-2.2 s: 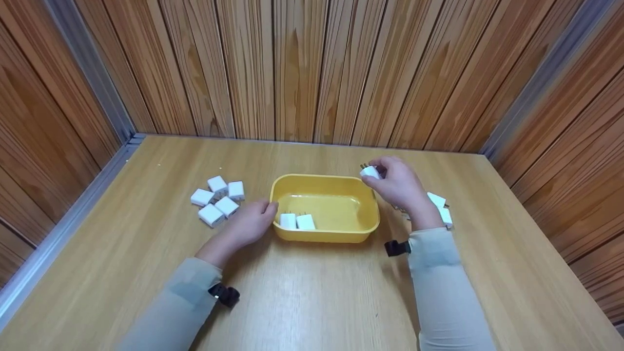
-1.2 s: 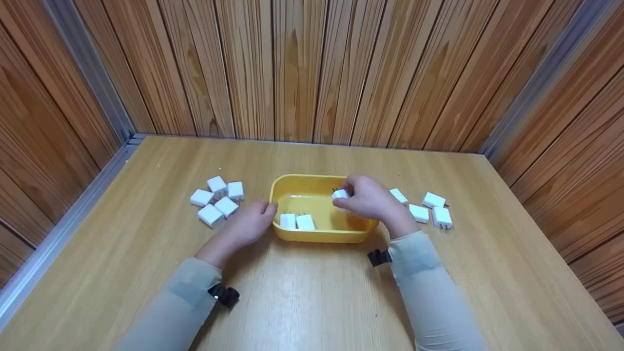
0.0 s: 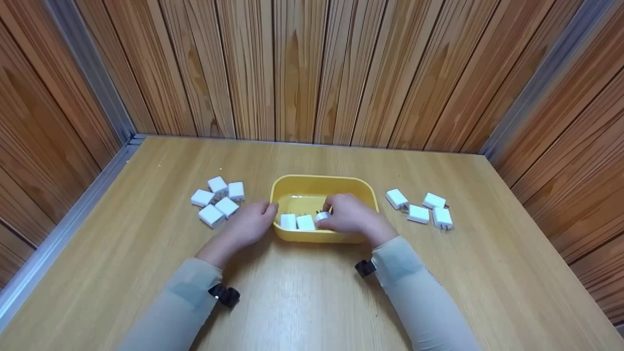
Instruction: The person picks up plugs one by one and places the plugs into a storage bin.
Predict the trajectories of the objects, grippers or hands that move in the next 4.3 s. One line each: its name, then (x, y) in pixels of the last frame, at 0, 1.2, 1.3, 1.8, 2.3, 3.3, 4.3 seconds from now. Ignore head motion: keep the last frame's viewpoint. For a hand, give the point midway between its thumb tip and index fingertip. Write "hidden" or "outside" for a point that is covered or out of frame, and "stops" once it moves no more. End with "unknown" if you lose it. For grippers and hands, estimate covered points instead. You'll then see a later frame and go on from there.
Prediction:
right hand: (324, 220) (323, 222) (323, 222) (324, 224) (323, 225) (330, 202) (357, 182)

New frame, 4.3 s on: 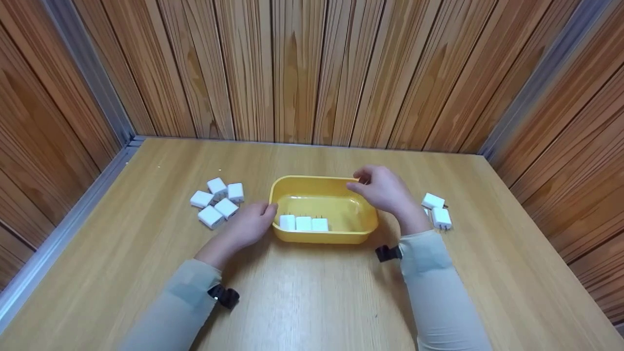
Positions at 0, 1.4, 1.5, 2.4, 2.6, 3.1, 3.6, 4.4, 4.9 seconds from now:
right hand: (356, 182) (397, 182) (398, 183) (398, 191) (397, 193) (393, 200) stops

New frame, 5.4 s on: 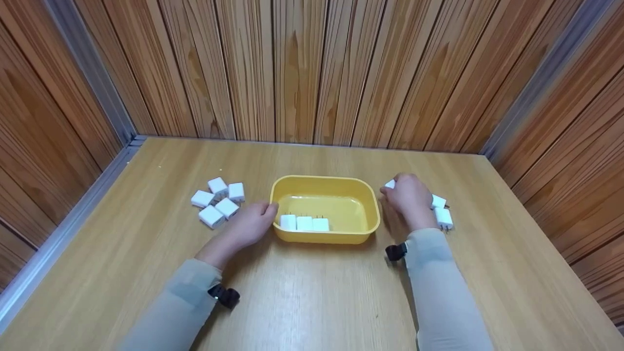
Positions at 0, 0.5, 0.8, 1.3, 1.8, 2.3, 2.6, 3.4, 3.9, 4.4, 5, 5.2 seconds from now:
white plug adapter: (392, 185) (392, 177) (385, 173) (371, 174) (359, 180) (350, 190) (346, 198) (340, 212) (339, 218) stops
right hand: (393, 187) (393, 176) (387, 170) (371, 172) (357, 178) (347, 191) (343, 200) (339, 218) stops

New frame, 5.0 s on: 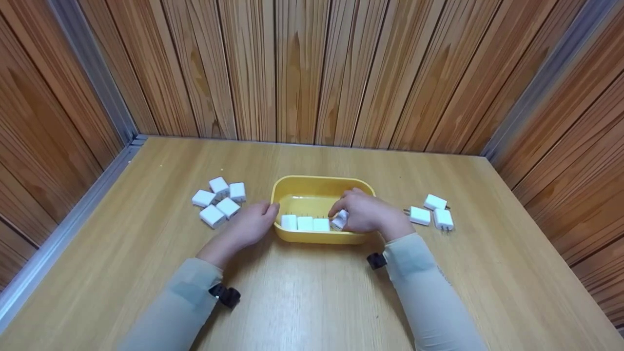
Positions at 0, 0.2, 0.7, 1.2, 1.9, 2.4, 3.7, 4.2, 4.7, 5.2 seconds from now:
right hand: (341, 224) (340, 222) (341, 221) (341, 222) (339, 222) (340, 224) (336, 225) (334, 225) (342, 206) (378, 182)

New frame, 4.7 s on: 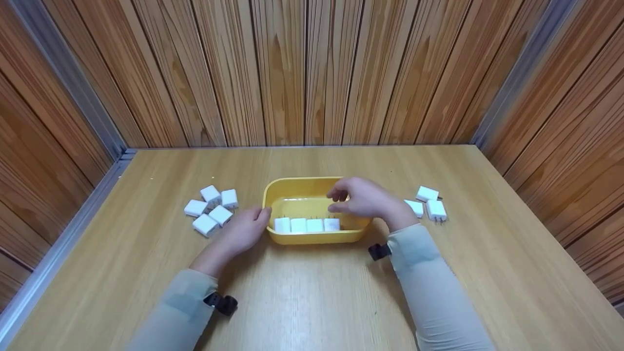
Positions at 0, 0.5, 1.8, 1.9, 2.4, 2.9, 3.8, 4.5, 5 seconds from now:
right hand: (334, 205) (369, 178) (421, 175) (423, 176) (427, 186) (432, 190) (425, 199) stops

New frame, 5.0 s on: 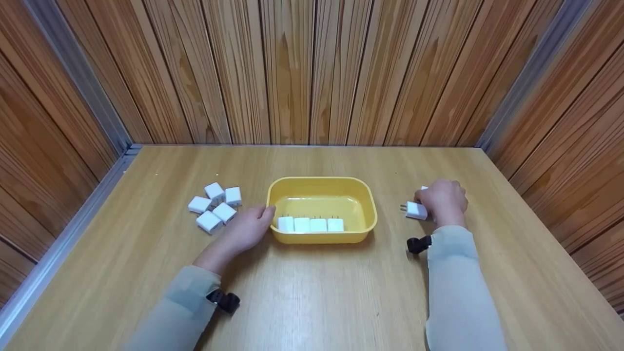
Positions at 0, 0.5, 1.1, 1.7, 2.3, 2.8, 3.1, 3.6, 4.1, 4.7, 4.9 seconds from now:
white plug adapter: (425, 189) (417, 180) (394, 171) (374, 176) (363, 184) (356, 195) (354, 201) (351, 210) (349, 217) stops
right hand: (429, 199) (420, 183) (395, 171) (375, 175) (362, 185) (355, 198) (355, 203) (354, 212) (349, 218) stops

